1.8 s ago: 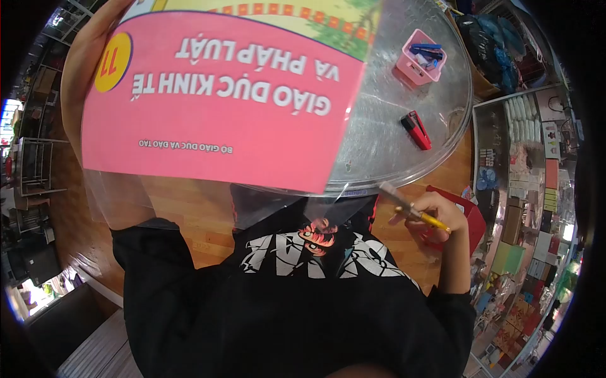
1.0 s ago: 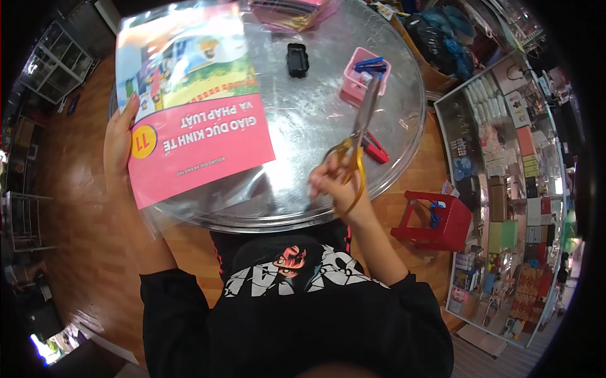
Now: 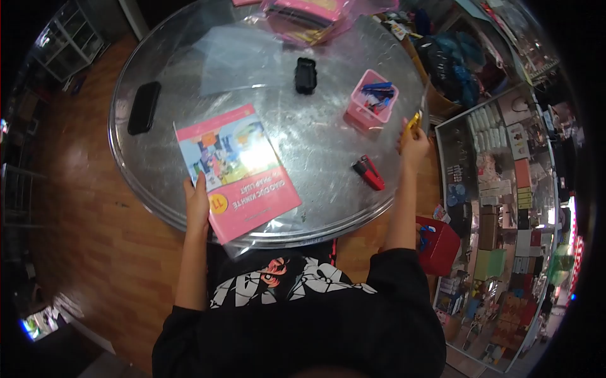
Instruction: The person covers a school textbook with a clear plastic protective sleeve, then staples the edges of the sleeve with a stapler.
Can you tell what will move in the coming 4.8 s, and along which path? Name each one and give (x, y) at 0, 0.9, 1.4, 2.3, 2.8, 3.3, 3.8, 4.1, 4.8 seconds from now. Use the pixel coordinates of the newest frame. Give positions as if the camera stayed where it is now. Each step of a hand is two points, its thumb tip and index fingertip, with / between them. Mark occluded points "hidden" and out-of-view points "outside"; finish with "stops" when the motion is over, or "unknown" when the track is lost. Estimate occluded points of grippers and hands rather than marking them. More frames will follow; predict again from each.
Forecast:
pink textbook in clear plastic sleeve: (237, 172) (246, 158) (247, 157) (255, 157) (249, 162) (244, 160) (244, 159) (241, 162) (234, 161)
yellow-handled scissors: (417, 119) (386, 144) (388, 151) stops
red and black stapler: (368, 173) (368, 173) (368, 173) (368, 173) (368, 173) (368, 173) (365, 172) (368, 167) (281, 229)
left hand: (201, 173)/(202, 172) (218, 173)/(198, 160) (216, 172)/(219, 178) (219, 166)/(218, 173) (251, 216)/(265, 221) (249, 211)/(259, 206) (244, 210)/(254, 210) (246, 210)/(254, 212) (245, 208)/(251, 221)
right hand: (402, 122)/(404, 129) (385, 151)/(396, 150) (327, 200)/(318, 198) (282, 192)/(273, 191) (275, 199)/(269, 199) (283, 192)/(276, 192) (350, 174)/(362, 166) (355, 167)/(370, 152) (278, 202)/(268, 213)

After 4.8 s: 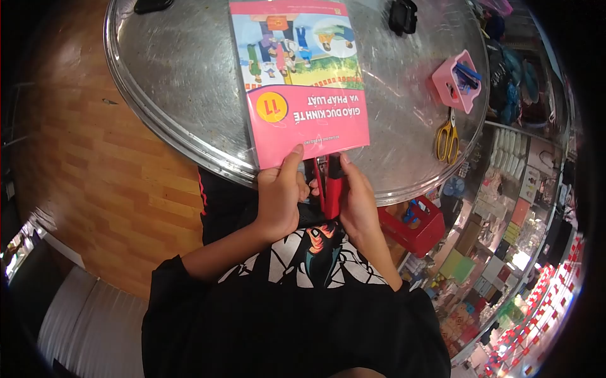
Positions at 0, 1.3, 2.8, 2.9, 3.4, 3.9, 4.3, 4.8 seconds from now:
pink textbook in clear plastic sleeve: (301, 77) (302, 75) (315, 79) stops
red and black stapler: (329, 185) (337, 173) (401, 152) stops
left hand: (298, 149)/(301, 170) (307, 149)/(318, 156) (308, 155)/(313, 134) (309, 152)/(308, 124) (318, 148)/(317, 112) (330, 152)/(274, 86) (333, 154)/(266, 91) (337, 157)/(279, 92)
right hand: (346, 155)/(323, 162) (345, 135)/(329, 142) (327, 173)/(332, 155) (329, 172)/(336, 157) (331, 173)/(344, 163) (336, 172)/(346, 160) (335, 173)/(345, 159) (340, 178)/(351, 162)

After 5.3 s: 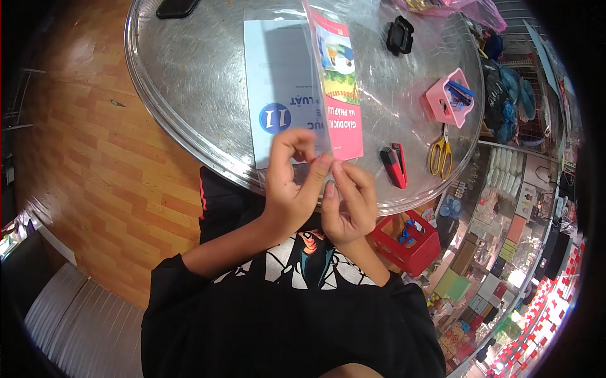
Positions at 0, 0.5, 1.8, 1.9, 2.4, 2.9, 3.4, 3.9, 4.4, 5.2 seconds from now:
red and black stapler: (395, 164) (395, 164) (395, 164) (395, 164) (395, 164) (395, 164) (395, 164) (396, 162) (340, 206) (349, 194)
left hand: (316, 154)/(296, 121) (275, 165)/(271, 183) (348, 175)/(348, 188) (350, 175)/(349, 188) (354, 176)/(357, 194) unknown
right hand: (329, 183)/(335, 164) (330, 177)/(349, 140) (367, 167)/(361, 163) (367, 167)/(362, 170) (368, 162)/(356, 179) (366, 173)/(355, 182) (353, 175)/(350, 176) (397, 160)/(398, 154) (351, 192)/(337, 184) (357, 166)/(347, 169)

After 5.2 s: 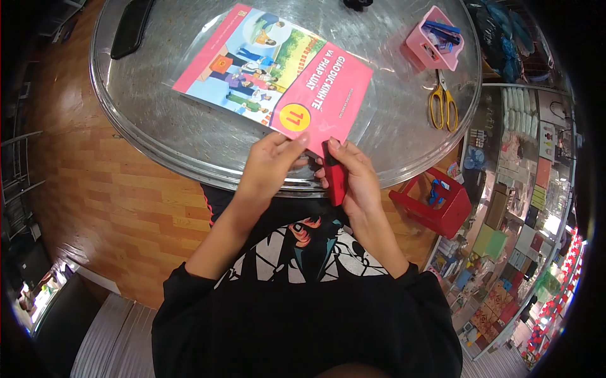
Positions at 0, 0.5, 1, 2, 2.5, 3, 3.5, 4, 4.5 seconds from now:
pink textbook in clear plastic sleeve: (278, 78) (283, 83) (283, 83) (290, 116) (284, 146) (307, 230) (307, 230) (307, 230) (342, 132)
red and black stapler: (334, 173) (395, 178) (416, 141) (410, 128) (423, 144) stops
left hand: (302, 135)/(309, 136) (187, 239)/(193, 238) (151, 242)/(154, 233) (292, 103)/(282, 67) (288, 96)/(265, 66) (149, 117)/(135, 119) (167, 143)/(156, 140) (203, 177)/(165, 170) (259, 118)/(253, 95)
right hand: (333, 141)/(326, 147) (407, 158)/(390, 158) (412, 133)/(418, 128) (401, 127)/(423, 116) (346, 160)/(364, 139) (347, 172)/(356, 155) unknown

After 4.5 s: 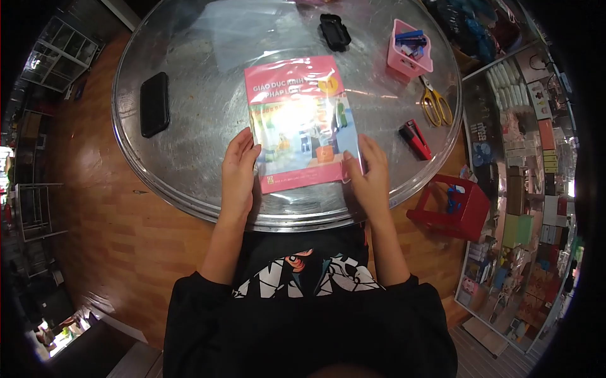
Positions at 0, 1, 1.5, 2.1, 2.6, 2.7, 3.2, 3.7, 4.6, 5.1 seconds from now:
pink textbook in clear plastic sleeve: (299, 123) (272, 112) (261, 115) (279, 110) (286, 99) (288, 97) (309, 85) (324, 84) (275, 91) (270, 98)
red and black stapler: (415, 140) (415, 140) (415, 140) (415, 140) (411, 135) (418, 139) (321, 186) (319, 168) (329, 182) (323, 179)
left hand: (256, 147)/(249, 131) (286, 180)/(304, 175) (289, 180)/(309, 177) (302, 177)/(309, 169) (306, 167)/(307, 161) (307, 165)/(308, 158) (306, 164)/(320, 161) (313, 171)/(323, 166) (305, 159)/(313, 159) (307, 160)/(317, 163)
right hand: (348, 158)/(363, 137) (371, 153)/(377, 134) (333, 174)/(321, 181) (388, 165)/(385, 156) (406, 137)/(420, 127) (411, 136)/(422, 128) (315, 178)/(316, 171) (304, 169)/(317, 158) (324, 179)/(333, 167) (314, 171)/(322, 162)

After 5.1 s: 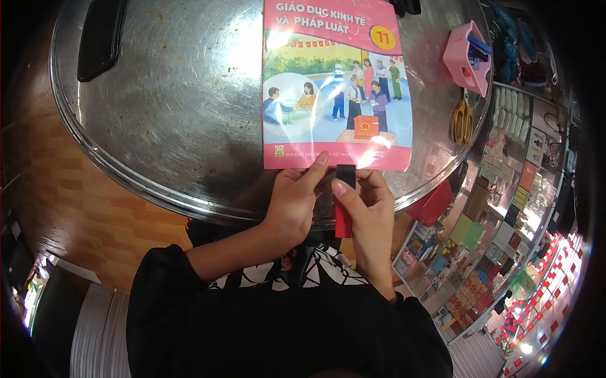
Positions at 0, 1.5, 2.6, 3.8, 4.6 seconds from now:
pink textbook in clear plastic sleeve: (337, 79) (339, 82) (342, 82) (416, 127) (329, 89)
red and black stapler: (345, 199) (331, 199) (331, 167) (404, 176) (404, 176)
left hand: (322, 154)/(332, 160) (334, 154)/(338, 160) (315, 145)/(334, 140) (292, 200)/(300, 190) (160, 160)/(164, 128)
right hand: (336, 184)/(344, 166) (323, 187)/(336, 166) (333, 168)/(342, 151) (438, 225)/(469, 224) (353, 211)/(365, 186)

